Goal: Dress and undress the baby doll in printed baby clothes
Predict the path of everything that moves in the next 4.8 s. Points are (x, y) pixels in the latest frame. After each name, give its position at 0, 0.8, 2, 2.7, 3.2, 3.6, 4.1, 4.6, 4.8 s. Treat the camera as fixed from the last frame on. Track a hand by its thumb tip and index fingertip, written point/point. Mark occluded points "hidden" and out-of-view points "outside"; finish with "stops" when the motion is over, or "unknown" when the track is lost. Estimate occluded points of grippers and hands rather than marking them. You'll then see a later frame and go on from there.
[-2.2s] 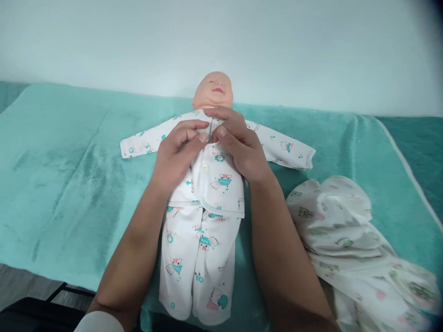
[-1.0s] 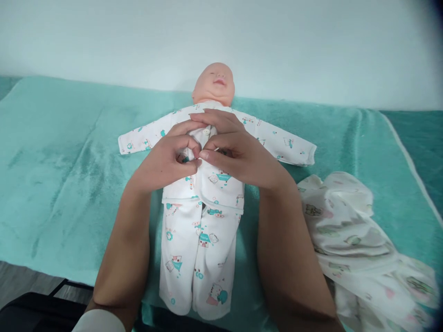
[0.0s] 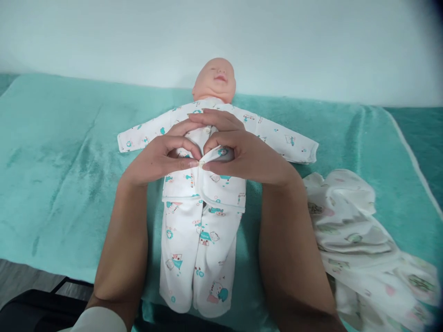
white baby shirt with teal print: (206, 162) (206, 162) (223, 165) (254, 155) (269, 138) (250, 163) (251, 157) (251, 167) (251, 165)
left hand: (204, 168)/(199, 162) (205, 165)/(199, 156) (179, 134)/(177, 125) (141, 148)/(147, 132) (170, 130)/(181, 116) (156, 128)/(160, 112) (152, 132)/(167, 116) (163, 137)/(164, 116) (162, 137)/(162, 117)
right hand: (197, 168)/(202, 164) (199, 161)/(203, 161) (216, 131)/(216, 126) (268, 132)/(261, 113) (228, 114)/(218, 105) (256, 128)/(241, 118) (263, 123)/(247, 111) (252, 127)/(237, 117) (259, 126)/(245, 112)

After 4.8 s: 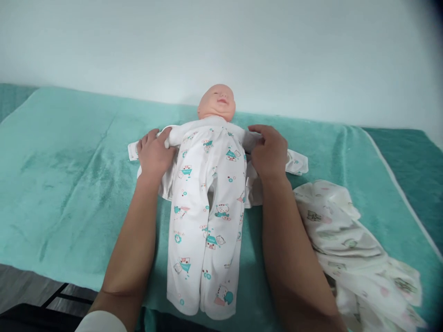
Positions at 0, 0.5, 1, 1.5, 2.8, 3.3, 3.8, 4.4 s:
baby doll: (211, 164) (210, 166) (212, 170) (228, 171) (219, 166) (217, 163) (220, 161) (208, 160)
white baby shirt with teal print: (252, 175) (265, 160) (171, 179) (181, 173) (181, 180) (274, 189) (265, 186) (259, 183)
left hand: (171, 148)/(172, 130) (169, 144)/(172, 133) (170, 149)/(170, 129) (168, 152)/(166, 140) (164, 155)/(161, 132) (166, 150)/(165, 129) (265, 149)/(266, 144) (250, 147)/(252, 141)
right hand: (258, 141)/(246, 129) (170, 138)/(167, 133) (183, 143)/(179, 139) (202, 129)/(200, 127) (263, 148)/(254, 134) (271, 148)/(267, 138) (269, 146)/(264, 141) (271, 147)/(262, 141)

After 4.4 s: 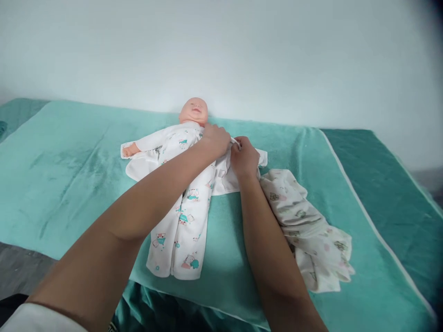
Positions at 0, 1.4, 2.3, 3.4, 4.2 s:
baby doll: (187, 157) (173, 154) (183, 159) stops
white baby pants with teal print: (183, 212) (183, 212) (175, 202) (177, 209) (177, 216)
left hand: (220, 146)/(224, 141) (205, 134)/(213, 129) (173, 145)/(169, 137) (175, 153)/(165, 162) (163, 195)/(157, 182)
right hand: (237, 145)/(232, 141) (247, 144)/(251, 138) (192, 151)/(194, 138) (200, 160)/(209, 164) (195, 203)/(206, 191)

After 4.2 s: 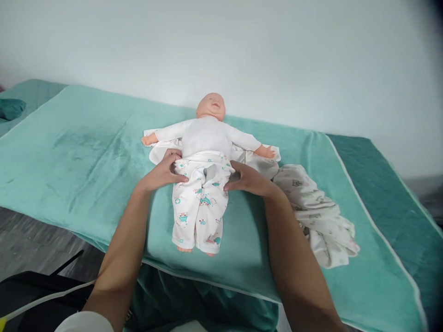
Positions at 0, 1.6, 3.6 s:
left hand: (191, 177)/(183, 166) (186, 222)/(181, 190) unknown
right hand: (221, 186)/(229, 178) (210, 228)/(217, 213) unknown

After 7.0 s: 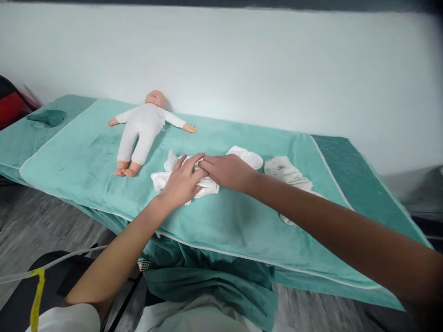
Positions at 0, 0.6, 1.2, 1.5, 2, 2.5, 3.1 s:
white baby shirt with teal print: (218, 171) (215, 161) (172, 202) (119, 230) (23, 317) hidden hidden
white baby pants with teal print: (176, 181) (211, 168) (174, 205) (124, 232) (25, 320) hidden hidden
left hand: (197, 182)/(206, 176) (208, 141)/(208, 129) (163, 214)/(159, 203) (116, 242)/(108, 236) (31, 324)/(7, 331) unknown
right hand: (208, 171)/(202, 170) (214, 186)/(209, 167) (193, 211)/(185, 204) (210, 185)/(207, 180) (208, 189)/(205, 184) (210, 190)/(206, 186) (272, 203)/(273, 196)

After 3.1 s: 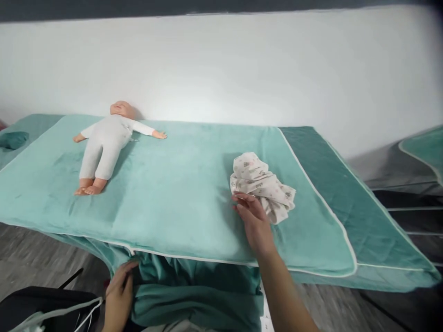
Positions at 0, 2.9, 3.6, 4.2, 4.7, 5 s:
cream baby pants with green and pink print: (262, 183) (262, 183) (239, 194) (209, 201) (332, 202) (261, 196)
cream baby shirt with faint print: (271, 203) (271, 203) (220, 205) (185, 204) (188, 199) (189, 200)
right hand: (237, 205)/(238, 197) (252, 303)/(252, 314) (224, 218)/(227, 216) (214, 206)/(213, 198) (358, 194)/(335, 165) (257, 205)/(260, 197)

